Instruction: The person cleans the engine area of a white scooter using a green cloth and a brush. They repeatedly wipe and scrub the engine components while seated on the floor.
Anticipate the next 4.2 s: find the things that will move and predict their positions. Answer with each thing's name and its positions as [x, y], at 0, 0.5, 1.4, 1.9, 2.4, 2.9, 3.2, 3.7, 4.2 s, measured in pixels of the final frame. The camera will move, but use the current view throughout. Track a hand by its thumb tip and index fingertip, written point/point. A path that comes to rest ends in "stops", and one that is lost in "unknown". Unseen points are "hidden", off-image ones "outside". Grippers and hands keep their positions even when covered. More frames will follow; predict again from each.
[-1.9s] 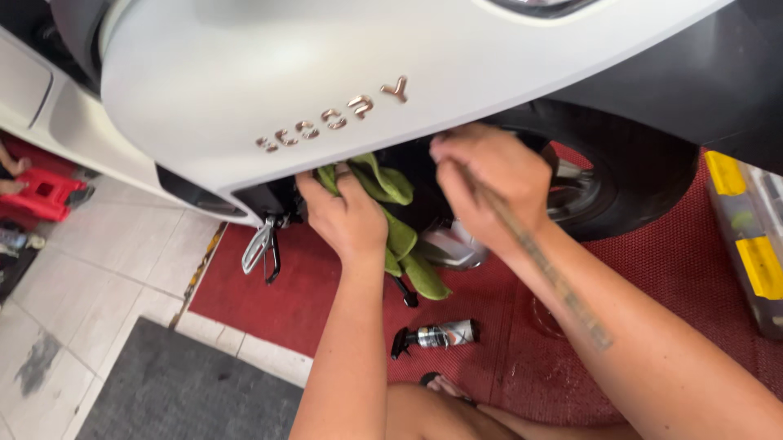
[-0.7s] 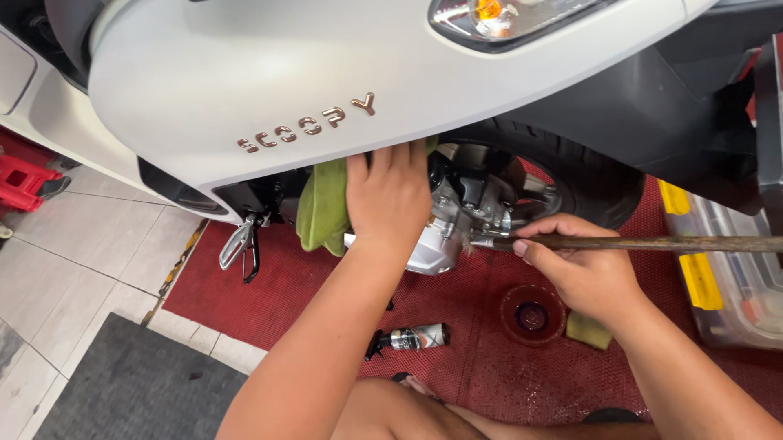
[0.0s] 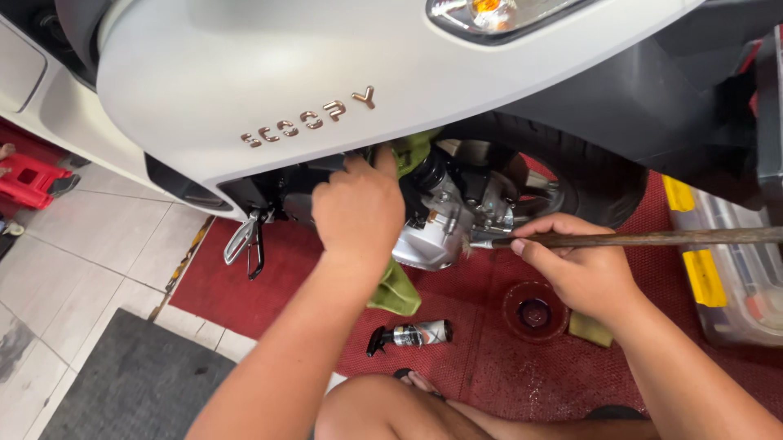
green cloth: [398, 244] [427, 150] [437, 162] [444, 181] [445, 180] [440, 244] [434, 238] [432, 190] [440, 213]
long wooden-handled brush: [626, 240] [632, 227] [615, 227] [621, 223] [628, 222] [623, 222] [621, 221] [560, 249] [588, 321]
left hand: [377, 176]/[378, 151] [419, 174]/[404, 146] [439, 177]/[420, 148] [433, 197]/[421, 194] [435, 213]/[412, 204] [406, 180]/[398, 173] [408, 179]/[374, 147] [420, 200]/[402, 204] [428, 234]/[417, 236]
right hand: [517, 246]/[518, 239] [525, 235]/[525, 227] [517, 235]/[517, 227] [515, 231]/[515, 223] [521, 227]/[521, 219] [518, 225]/[518, 217] [515, 228]/[514, 218] [506, 258]/[496, 241] [599, 348]/[611, 342]

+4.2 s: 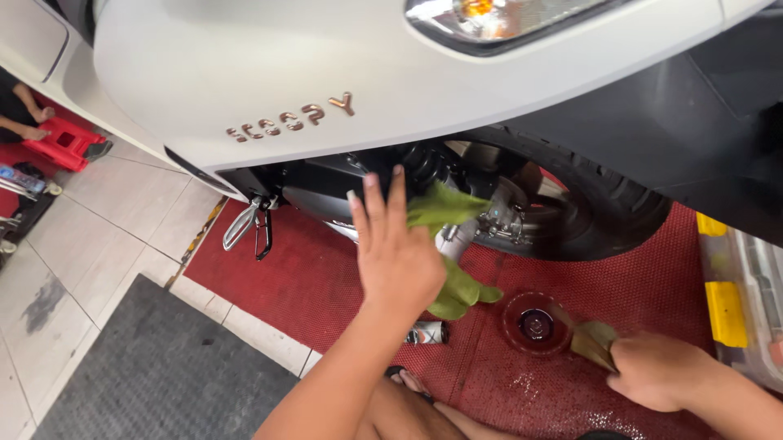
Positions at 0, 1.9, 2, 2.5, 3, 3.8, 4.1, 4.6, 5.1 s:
green cloth: [440, 220] [365, 241] [368, 243] [379, 249] stops
long wooden-handled brush: [592, 345] hidden hidden [633, 361] [622, 319] [604, 322] [545, 299] [487, 297] [556, 246]
left hand: [426, 241]/[415, 241] [328, 146]/[334, 142] [330, 147]/[336, 141] [335, 133]/[338, 137] [340, 133]/[327, 132] stops

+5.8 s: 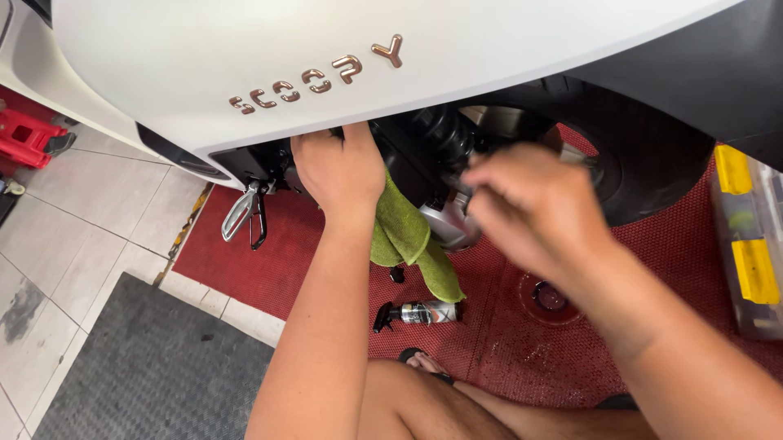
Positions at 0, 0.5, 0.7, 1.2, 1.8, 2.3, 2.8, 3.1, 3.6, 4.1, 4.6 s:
long wooden-handled brush: [538, 232] [522, 291] [527, 282] [594, 254] [599, 251] [562, 278] [523, 280] [550, 201] [663, 246] [594, 281] [649, 242]
right hand: [479, 187]/[472, 176] [470, 214]/[473, 203] [470, 211]/[474, 200] [486, 191]/[501, 189] [522, 179]/[529, 191] [483, 196]/[489, 199] [457, 194]/[462, 198] [469, 152]/[487, 169] [554, 222]/[557, 216] [546, 282]/[548, 276] [559, 224]/[554, 213]

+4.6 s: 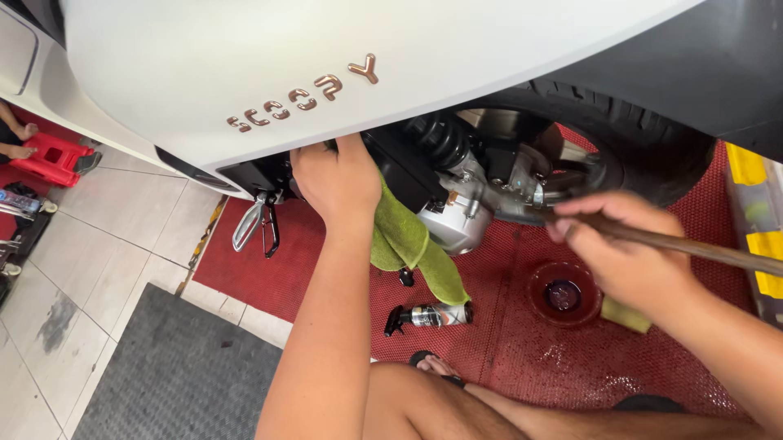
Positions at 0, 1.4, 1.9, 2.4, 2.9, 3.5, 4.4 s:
long wooden-handled brush: [648, 238] [477, 283] [481, 275] [492, 275] [589, 182] [564, 175] [529, 192]
right hand: [557, 223]/[552, 213] [437, 215]/[441, 196] [443, 222]/[441, 208] [452, 213]/[448, 201] [483, 149]/[479, 141] [477, 150]/[467, 140] [461, 153]/[447, 148]

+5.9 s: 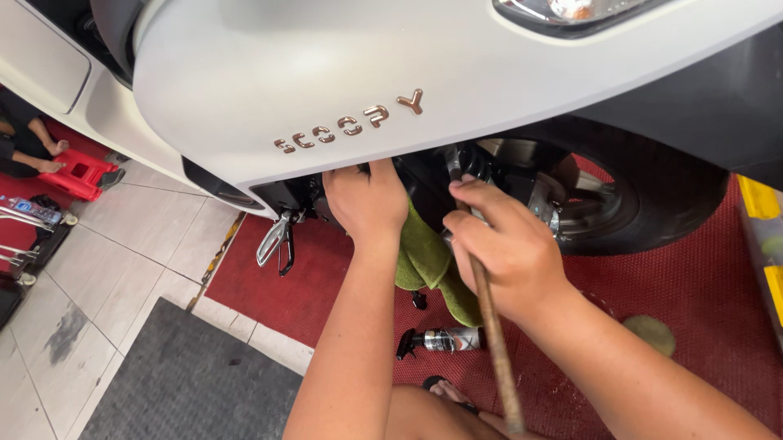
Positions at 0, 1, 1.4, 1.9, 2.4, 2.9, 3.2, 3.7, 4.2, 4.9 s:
long wooden-handled brush: [483, 293] [592, 251] [567, 285] [556, 278] [521, 272] [504, 277] [493, 276] [482, 279] [516, 282] [489, 284]
left hand: [377, 140]/[363, 140] [379, 139]/[361, 135] [377, 139]/[362, 135] [376, 139]/[361, 135] [377, 140]/[362, 138] [375, 140]/[358, 137] [366, 142]/[359, 140] [357, 144]/[358, 146] stops
right hand: [451, 233]/[449, 224] [510, 193]/[497, 191] [492, 225]/[482, 220] [485, 202]/[477, 193] [463, 201]/[453, 193] [453, 199]/[447, 187] [450, 202]/[442, 191] [447, 202]/[439, 194] [457, 194]/[450, 187] [441, 185]/[434, 174]

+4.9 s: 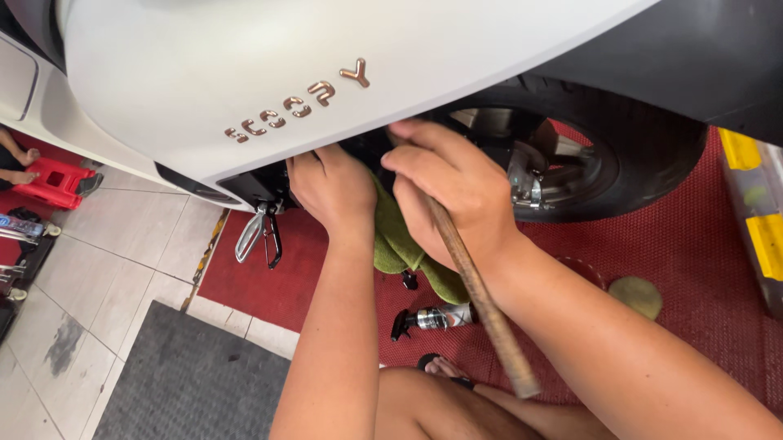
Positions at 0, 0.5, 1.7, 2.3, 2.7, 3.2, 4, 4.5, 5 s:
green cloth: [396, 240] [407, 237] [443, 232] [442, 232] [440, 215] [442, 223] [449, 241] [462, 233] [473, 236]
long wooden-handled brush: [462, 260] [491, 257] [696, 256] [681, 248] [707, 241] [722, 248] [740, 228] [744, 225] [741, 215]
left hand: [313, 125]/[314, 121] [318, 130]/[293, 122] [426, 139]/[419, 100] [415, 173]/[400, 138] [405, 136]/[380, 110] [403, 168]/[382, 140] [428, 191]/[417, 164] [445, 166]/[429, 122] [464, 170]/[450, 127]
right hand: [406, 161]/[396, 149] [433, 154]/[425, 144] [581, 242]/[579, 224] [571, 245]/[567, 230] [586, 239]/[583, 222] [591, 252]/[586, 236] [591, 238]/[586, 225] [602, 232]/[598, 217] [600, 224]/[597, 209]

